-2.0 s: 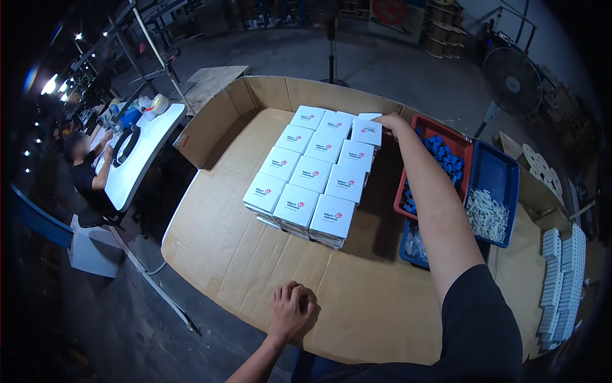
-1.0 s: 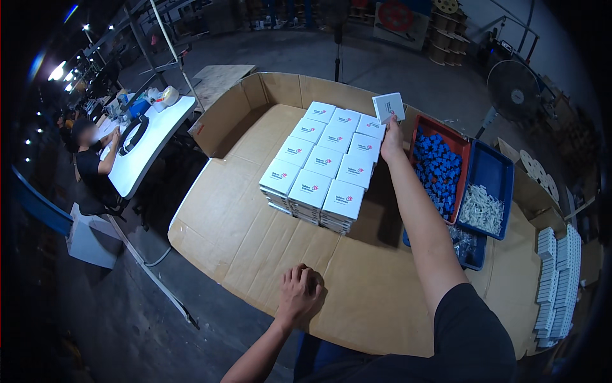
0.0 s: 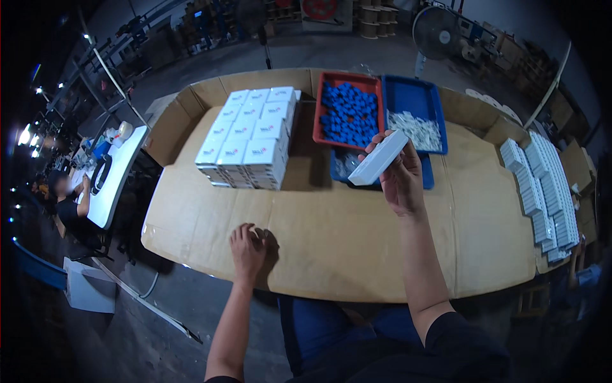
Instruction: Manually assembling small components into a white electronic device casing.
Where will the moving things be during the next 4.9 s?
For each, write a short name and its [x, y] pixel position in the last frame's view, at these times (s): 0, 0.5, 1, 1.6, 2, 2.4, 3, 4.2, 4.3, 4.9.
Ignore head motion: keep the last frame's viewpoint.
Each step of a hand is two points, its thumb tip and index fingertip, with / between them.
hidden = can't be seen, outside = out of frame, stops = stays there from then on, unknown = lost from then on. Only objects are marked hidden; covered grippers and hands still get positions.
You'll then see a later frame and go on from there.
white square device casing with logo: [379, 159] [422, 250] [387, 285] [372, 275] [379, 269] [379, 268] [376, 272] stops
left hand: [262, 239]/[253, 225] [338, 252]/[338, 233] [378, 284]/[389, 277] [366, 268]/[379, 266] [372, 261]/[386, 262] [374, 262]/[385, 265] [371, 266]/[382, 268] [371, 266]/[364, 250] [374, 265]/[365, 247] [377, 272]/[368, 252]
right hand: [395, 151]/[386, 132] [437, 235]/[431, 217] [388, 308]/[394, 270] [370, 296]/[374, 256] [375, 287]/[381, 252] [381, 285]/[382, 255] [382, 287]/[379, 259] [378, 284]/[377, 259] [376, 283]/[377, 262] [382, 283]/[376, 267]

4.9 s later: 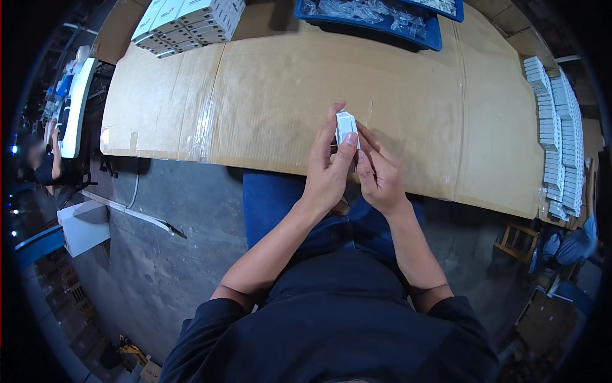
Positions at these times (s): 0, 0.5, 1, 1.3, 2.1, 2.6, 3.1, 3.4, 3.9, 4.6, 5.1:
white square device casing with logo: [347, 132] [347, 130] [349, 143] [338, 149] [337, 152] [335, 155] [333, 155] [340, 138] [359, 158] [362, 136] [344, 129]
left hand: [352, 136]/[341, 108] [355, 139]/[339, 104] [373, 175]/[338, 106] [366, 188]/[330, 111] [343, 171]/[332, 123] [340, 173]/[331, 127] [333, 173]/[327, 127] [352, 170]/[323, 107] [340, 137]/[375, 138] [363, 147]/[331, 109] [347, 131]/[344, 115]
right hand: [358, 154]/[352, 129] [362, 151]/[353, 126] [358, 143]/[351, 125] [345, 150]/[339, 131] [348, 157]/[336, 139] [352, 156]/[333, 169] [348, 156]/[331, 168] [354, 152]/[344, 127] [345, 190]/[364, 124] [395, 143]/[366, 113] [358, 155]/[357, 125]

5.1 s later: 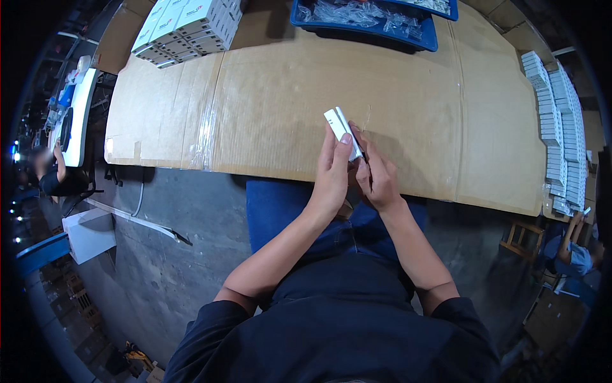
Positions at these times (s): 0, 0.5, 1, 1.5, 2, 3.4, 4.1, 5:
white square device casing with logo: [343, 134] [340, 140] [338, 144] [357, 141] [356, 154] [347, 147] [330, 154] [326, 165]
left hand: [346, 136]/[342, 120] [342, 138]/[346, 127] [339, 145]/[342, 132] [366, 168]/[336, 113] [345, 141]/[370, 149] [351, 157]/[340, 124] [349, 175]/[318, 118] [316, 190]/[320, 135]
right hand: [358, 160]/[356, 130] [358, 159]/[353, 135] [355, 162]/[350, 138] [364, 149]/[361, 121] [349, 181]/[358, 130] [354, 172]/[352, 141] [334, 155]/[334, 133] [334, 169]/[329, 144]

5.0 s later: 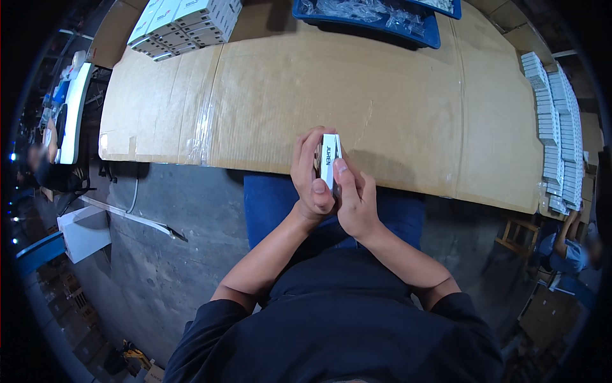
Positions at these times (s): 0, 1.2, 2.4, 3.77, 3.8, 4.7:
white square device casing with logo: [330, 161] [361, 163] [337, 147] [349, 164] [349, 166] [359, 147]
left hand: [321, 186]/[324, 130] [344, 150]/[370, 151] [336, 148]/[350, 144] [359, 196]/[338, 125] [359, 195]/[341, 127] [361, 154]/[350, 112]
right hand: [338, 165]/[332, 139] [361, 202]/[371, 138] [357, 172]/[354, 147] [358, 165]/[353, 141] [355, 165]/[351, 142] [369, 148]/[366, 121]

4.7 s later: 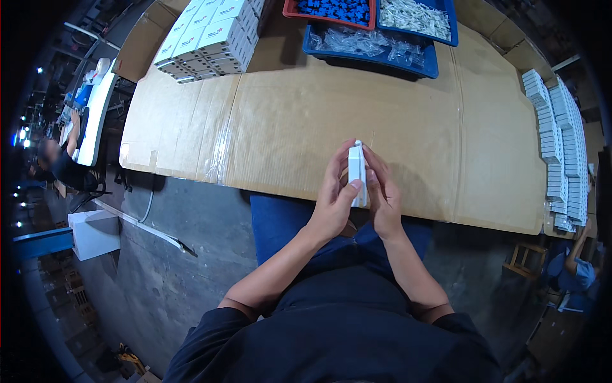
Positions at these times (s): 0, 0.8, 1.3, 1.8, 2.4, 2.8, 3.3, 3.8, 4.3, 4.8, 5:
white square device casing with logo: [358, 173] [352, 180] [351, 180] [343, 184] [337, 166] [358, 185] [364, 176] [351, 164] [348, 164] stops
left hand: [358, 180]/[350, 141] [355, 204]/[341, 156] [359, 199]/[346, 150] [337, 200]/[338, 159] [332, 187]/[326, 145] [339, 168]/[367, 169] [347, 171]/[366, 165] [346, 164]/[346, 147] [348, 167]/[355, 159] [342, 173]/[347, 158] [350, 181]/[328, 139]
right hand: [367, 174]/[365, 149] [369, 173]/[353, 171] [351, 185]/[351, 162] [349, 191]/[342, 170] [348, 196]/[349, 163] [347, 216]/[364, 163] [366, 210]/[372, 155] [361, 192]/[365, 156] [362, 184]/[360, 161] [361, 186]/[356, 164] [374, 177]/[362, 157]

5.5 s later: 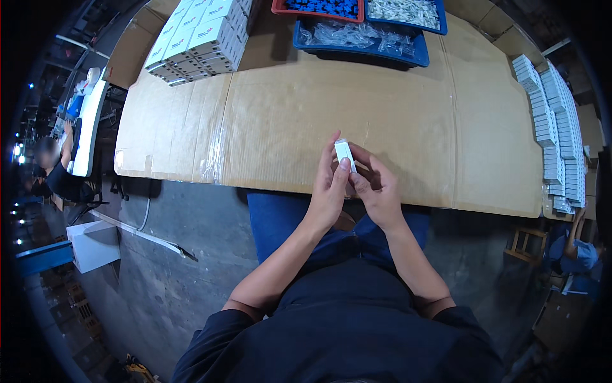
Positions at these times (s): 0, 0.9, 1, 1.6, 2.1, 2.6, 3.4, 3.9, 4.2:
white square device casing with logo: [345, 158] [342, 170] [343, 171] [337, 162] [336, 163] [339, 171] stops
left hand: [347, 160]/[338, 133] [341, 183]/[339, 140] [340, 183]/[341, 141] [343, 177]/[330, 134] [323, 159]/[334, 142] [328, 164]/[335, 143] [347, 187]/[332, 142] [334, 184]/[336, 149] [333, 182]/[336, 148]
right hand: [352, 172]/[352, 148] [359, 164]/[343, 171] [360, 165]/[343, 173] [352, 171]/[344, 152] [335, 193]/[349, 154] [341, 193]/[349, 158] [342, 168]/[339, 154] [346, 172]/[335, 162] [349, 172]/[335, 166]

